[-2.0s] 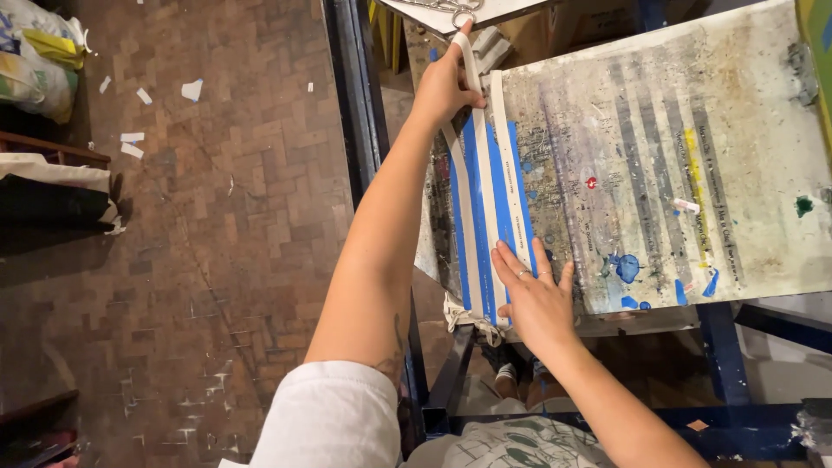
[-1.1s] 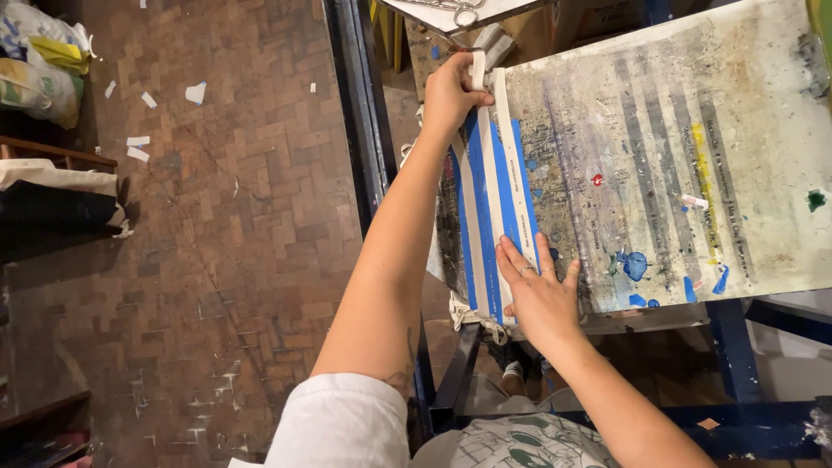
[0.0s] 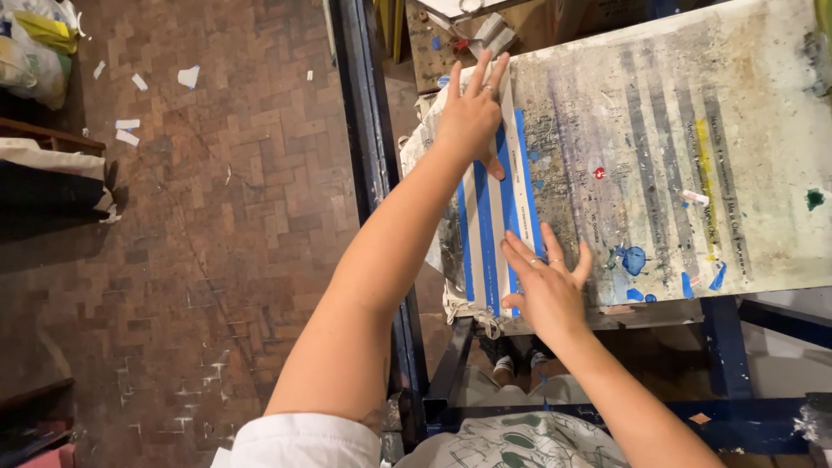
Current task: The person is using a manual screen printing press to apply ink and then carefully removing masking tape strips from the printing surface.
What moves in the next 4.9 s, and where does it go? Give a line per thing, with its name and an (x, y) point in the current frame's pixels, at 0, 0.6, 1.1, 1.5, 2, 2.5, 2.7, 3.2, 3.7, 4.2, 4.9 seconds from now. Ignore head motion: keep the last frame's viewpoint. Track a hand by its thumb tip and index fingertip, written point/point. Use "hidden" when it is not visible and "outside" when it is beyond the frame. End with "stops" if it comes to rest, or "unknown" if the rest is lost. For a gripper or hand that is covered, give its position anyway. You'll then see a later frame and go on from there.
cream fabric ribbon: (472, 199) (472, 199) (472, 199) (463, 154) (469, 153) (468, 154) (468, 156) (473, 186) stops
left hand: (500, 181)/(477, 127) (504, 183)/(483, 113) (499, 100)/(469, 77) (451, 97)/(418, 63) (474, 80)/(443, 38) (471, 81)/(450, 49) (475, 87)/(461, 88) (485, 150)/(460, 85) (462, 185)/(439, 149) (509, 340)/(488, 304) (507, 332)/(487, 305)
right hand: (505, 304)/(504, 243) (505, 306)/(495, 273) (494, 333)/(495, 309) (410, 225)/(441, 174) (410, 226)/(445, 173) (410, 226)/(444, 173) (410, 225)/(444, 174) (404, 225)/(446, 170) (553, 353)/(554, 350) (547, 324)/(540, 320) (553, 328)/(544, 323)

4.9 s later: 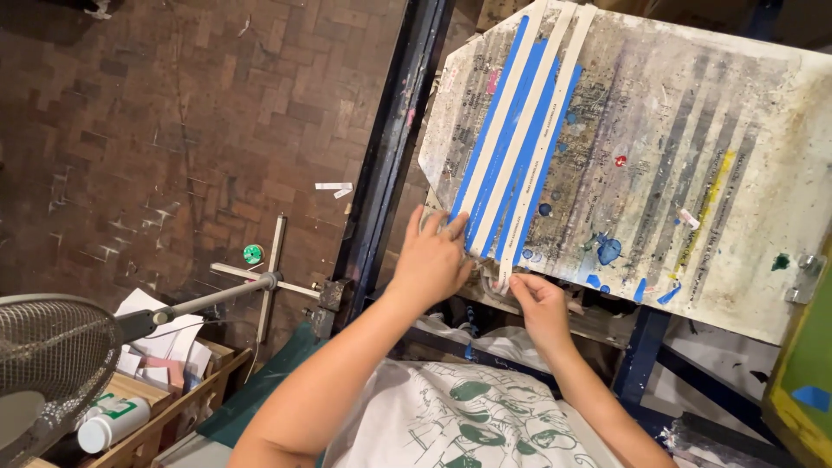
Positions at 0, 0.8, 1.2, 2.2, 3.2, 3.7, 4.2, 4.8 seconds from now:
cream fabric ribbon: (542, 149) (610, 168) (579, 163) (576, 153) (623, 149) (577, 138) (588, 143) (579, 136)
left hand: (469, 265)/(462, 235) (573, 277)/(604, 274) (501, 288)/(522, 281) (494, 288)/(494, 281) unknown
right hand: (511, 278)/(504, 273) (586, 317)/(573, 315) (518, 249)/(526, 241) (508, 260)/(519, 250) (514, 256)/(527, 187) (511, 252)/(550, 186) (520, 257)/(572, 182) (513, 251)/(559, 184)

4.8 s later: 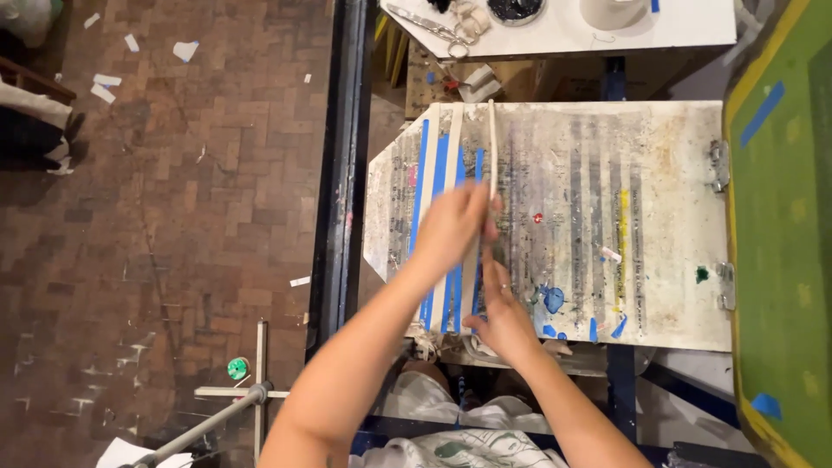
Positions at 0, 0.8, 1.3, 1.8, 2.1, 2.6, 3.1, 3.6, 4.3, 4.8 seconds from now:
cream fabric ribbon: (491, 208) (501, 210) (473, 210) (467, 219) (488, 209) (482, 212) (481, 215) (470, 223) stops
left hand: (495, 187)/(503, 217) (467, 330)/(470, 311) (477, 186)/(489, 194) (464, 115)/(467, 114) (519, 7)/(513, 27) (484, 239)/(463, 243) (489, 280)/(495, 286) (477, 114)/(489, 122) (490, 111)/(477, 41) (482, 118)/(469, 57)
right hand: (464, 322)/(485, 253) (466, 321)/(492, 244) (460, 323)/(487, 245) (468, 322)/(492, 250) (468, 324)/(494, 254) (464, 323)/(497, 250) (463, 321)/(511, 252) (463, 322)/(506, 250) (468, 324)/(495, 255) (471, 327)/(477, 260)

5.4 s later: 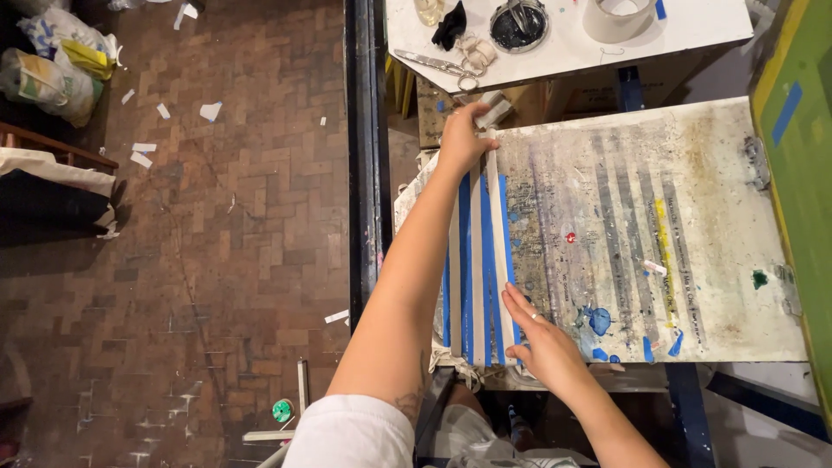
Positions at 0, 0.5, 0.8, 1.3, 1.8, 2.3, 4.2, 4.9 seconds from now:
green mesh printing screen in metal frame: (801, 182) (801, 182) (801, 182) (801, 182) (801, 182) (801, 182) hidden (555, 260)
left hand: (498, 144)/(487, 112) (503, 214)/(498, 144) (501, 229)/(493, 152) (502, 244)/(497, 154) (506, 243)/(497, 163) (508, 241)/(498, 149) (347, 294)/(344, 262) outside/(299, 430)
right hand: (514, 354)/(505, 290) (505, 363)/(499, 297) (506, 362)/(499, 286) (508, 363)/(497, 268) (526, 409)/(500, 338) (524, 407)/(508, 351) unknown

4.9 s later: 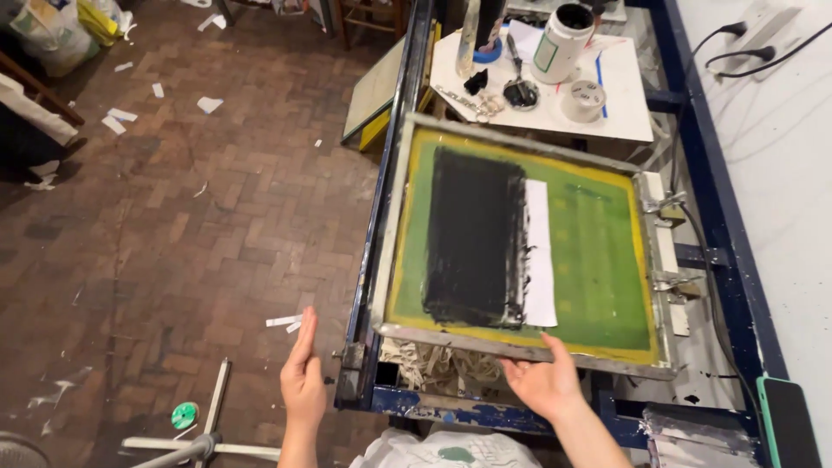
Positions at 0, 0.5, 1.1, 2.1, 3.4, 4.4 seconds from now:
ink-stained metal squeegee: (695, 438) (695, 438) outside (477, 168) (463, 316) (484, 162)
left hand: (315, 359)/(315, 317) (373, 318)/(379, 301) (439, 298)/(452, 287) (465, 174)/(466, 171) (450, 317)/(450, 314) (475, 176)/(472, 172)
right hand: (542, 335)/(513, 353) (561, 387)/(547, 379) outside (470, 183)/(484, 166) (467, 338)/(475, 317) (483, 181)/(493, 165)

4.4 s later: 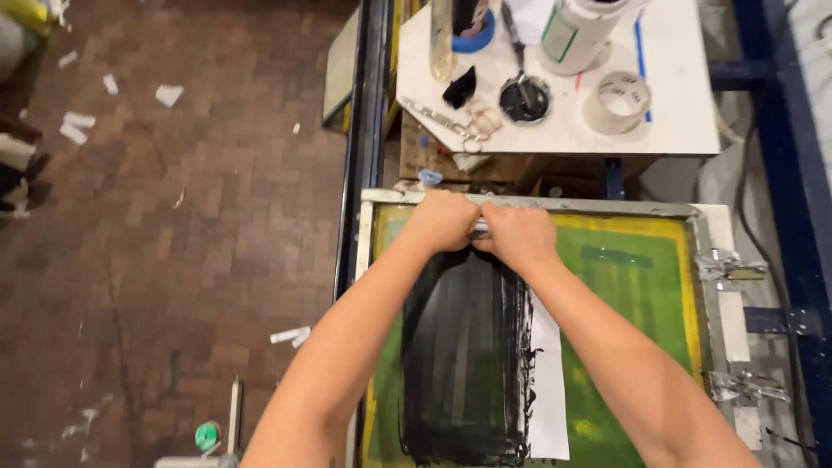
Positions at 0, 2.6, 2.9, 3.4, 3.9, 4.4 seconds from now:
green mesh printing screen in metal frame: (536, 351) (517, 344) (526, 330) (525, 340) (525, 349) (523, 342)
ink-stained metal squeegee: (478, 224) (456, 259) (446, 424) (548, 434) (577, 447) (507, 414)
left hand: (469, 239)/(466, 229) outside outside/(389, 454) outside/(384, 459) stops
right hand: (479, 248)/(491, 224) (450, 273)/(493, 263) (443, 433)/(469, 413) (557, 419)/(559, 408) (604, 435)/(565, 424) (508, 422)/(530, 406)

